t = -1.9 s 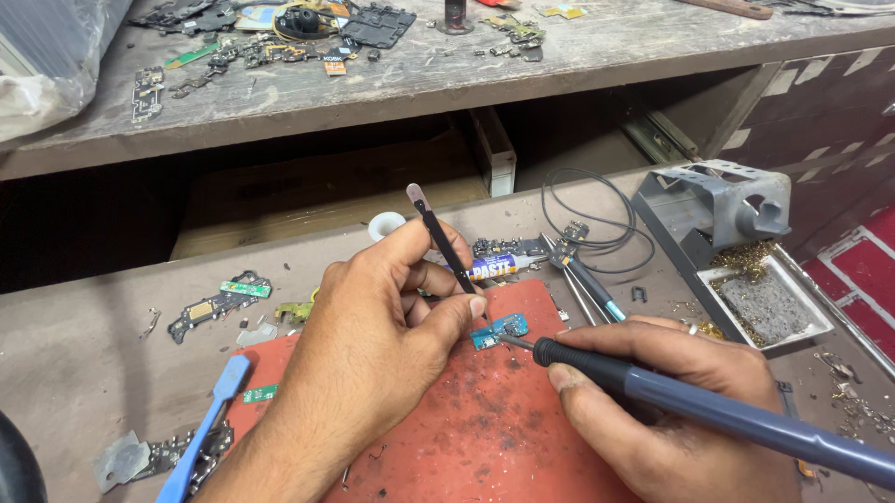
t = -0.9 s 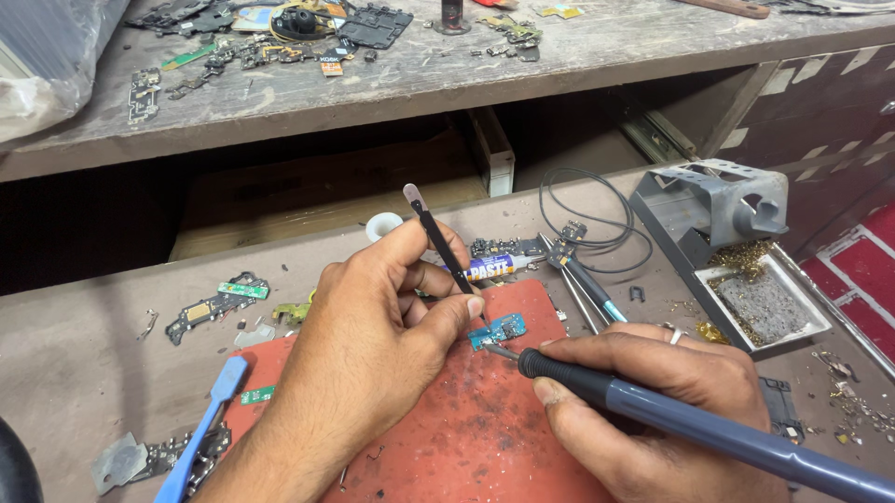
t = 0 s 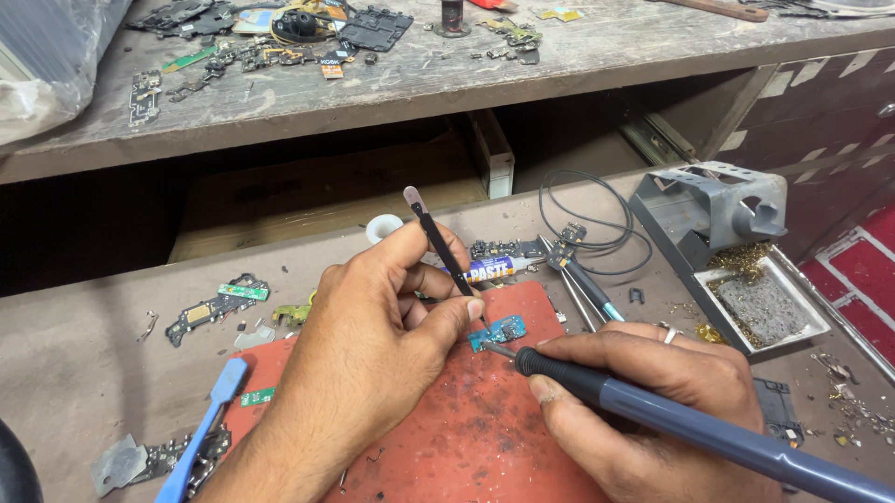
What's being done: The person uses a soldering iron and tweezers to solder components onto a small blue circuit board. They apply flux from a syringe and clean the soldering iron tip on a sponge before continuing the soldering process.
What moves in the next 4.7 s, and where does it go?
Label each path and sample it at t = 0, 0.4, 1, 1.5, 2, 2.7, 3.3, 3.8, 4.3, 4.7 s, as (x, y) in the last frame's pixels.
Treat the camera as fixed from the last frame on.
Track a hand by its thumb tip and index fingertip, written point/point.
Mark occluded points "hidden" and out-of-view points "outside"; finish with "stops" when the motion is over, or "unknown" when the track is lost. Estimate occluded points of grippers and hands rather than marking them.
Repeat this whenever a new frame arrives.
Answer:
blue-grey soldering iron: (666, 415) (663, 414) (673, 357) (672, 356) (692, 328) (664, 226) (650, 230) stops
left hand: (466, 310)/(456, 286) (465, 309)/(460, 278) (471, 309)/(464, 281) (470, 307)/(462, 277) (468, 306)/(455, 287) (470, 305)/(460, 277) (471, 306)/(463, 267) (470, 305)/(462, 259) (472, 302)/(465, 263) (472, 304)/(465, 269)
right hand: (546, 389)/(547, 349) (547, 391)/(544, 349) (551, 373)/(540, 341) (548, 372)/(543, 342) (570, 349)/(557, 311) (544, 304)/(538, 293) (536, 310)/(521, 298) stops

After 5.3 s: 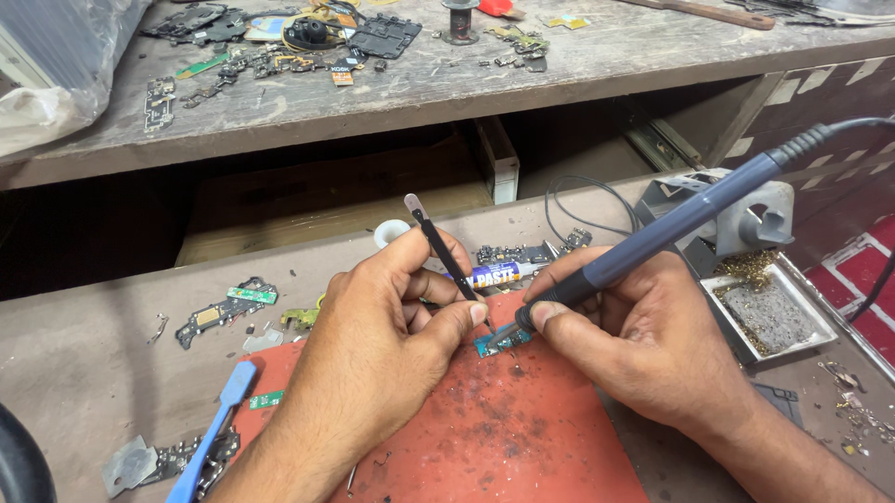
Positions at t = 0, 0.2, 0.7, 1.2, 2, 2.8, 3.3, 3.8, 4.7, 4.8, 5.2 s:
blue-grey soldering iron: (654, 238) (657, 237) (655, 237) (657, 236) (655, 238) (656, 237) (666, 253) stops
right hand: (546, 317)/(532, 305) (544, 316)/(531, 304) (546, 318)/(531, 308) (545, 315)/(530, 303) (544, 317)/(533, 307) (546, 319)/(534, 308) (553, 334)/(537, 312) (558, 339)/(538, 313) (544, 325)/(531, 312) stops

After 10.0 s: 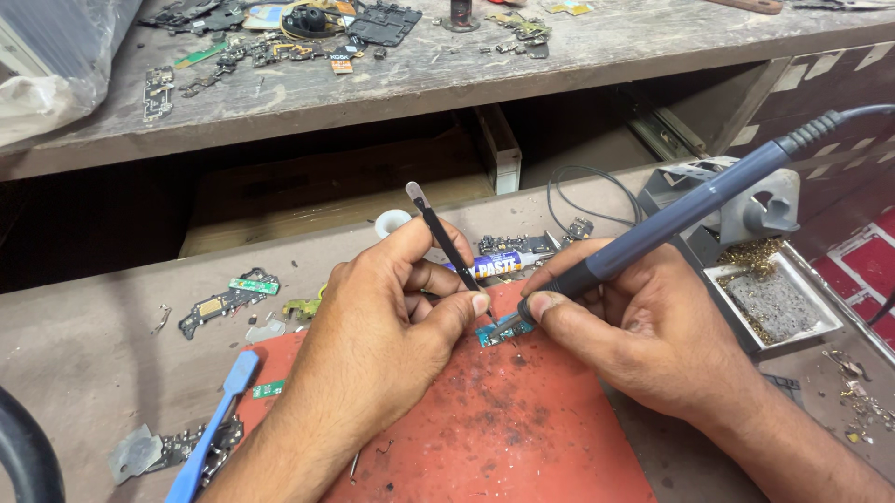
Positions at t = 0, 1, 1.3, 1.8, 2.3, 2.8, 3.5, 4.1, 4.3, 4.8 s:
blue-grey soldering iron: (657, 228) (685, 241) (682, 237) (679, 242) (671, 229) (669, 223) (678, 233) (679, 243) (678, 227) (693, 248)
right hand: (543, 306)/(527, 295) (558, 306)/(548, 301) (555, 305)/(543, 301) (555, 310)/(547, 304) (551, 305)/(542, 299) (552, 300)/(545, 304) (551, 304)/(540, 303) (549, 308)/(536, 303) (548, 296)/(546, 302) (559, 304)/(553, 304)

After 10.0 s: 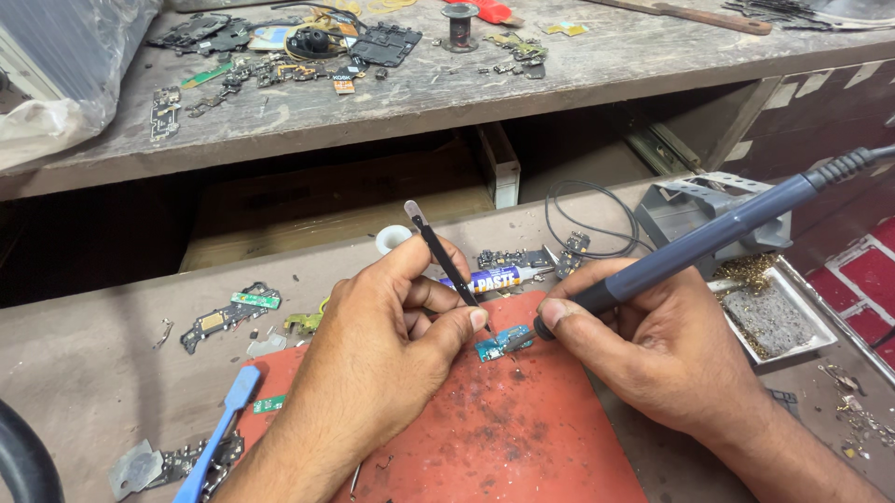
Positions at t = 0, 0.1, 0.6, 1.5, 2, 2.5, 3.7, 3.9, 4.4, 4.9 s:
blue-grey soldering iron: (680, 253) (679, 252) (677, 254) (704, 251) (733, 249) (759, 245) (798, 251) (806, 252) (825, 252) (824, 250)
black tweezers: (447, 265) (447, 266) (447, 267) (447, 266) (431, 235) (429, 217) (477, 326) stops
flux paste syringe with blue label: (480, 282) (480, 282) (480, 282) (480, 282) (480, 282) (480, 282) (450, 293) (455, 270) (401, 211) (408, 219)
left hand: (478, 312)/(467, 281) (478, 314)/(465, 280) (481, 312)/(467, 279) (475, 316)/(463, 294) (449, 299)/(459, 287) (420, 265)/(442, 212) (422, 301)/(416, 287) (431, 287)/(419, 266) (386, 213)/(343, 146) (407, 215)/(331, 111)
right hand: (555, 311)/(549, 321) (555, 314)/(552, 325) (552, 314)/(550, 325) (577, 293)/(568, 295) (614, 257)/(597, 260) (637, 243)/(614, 250) (694, 221)/(664, 222) (703, 216)/(671, 219) (735, 210)/(699, 212) (739, 211)/(696, 214)

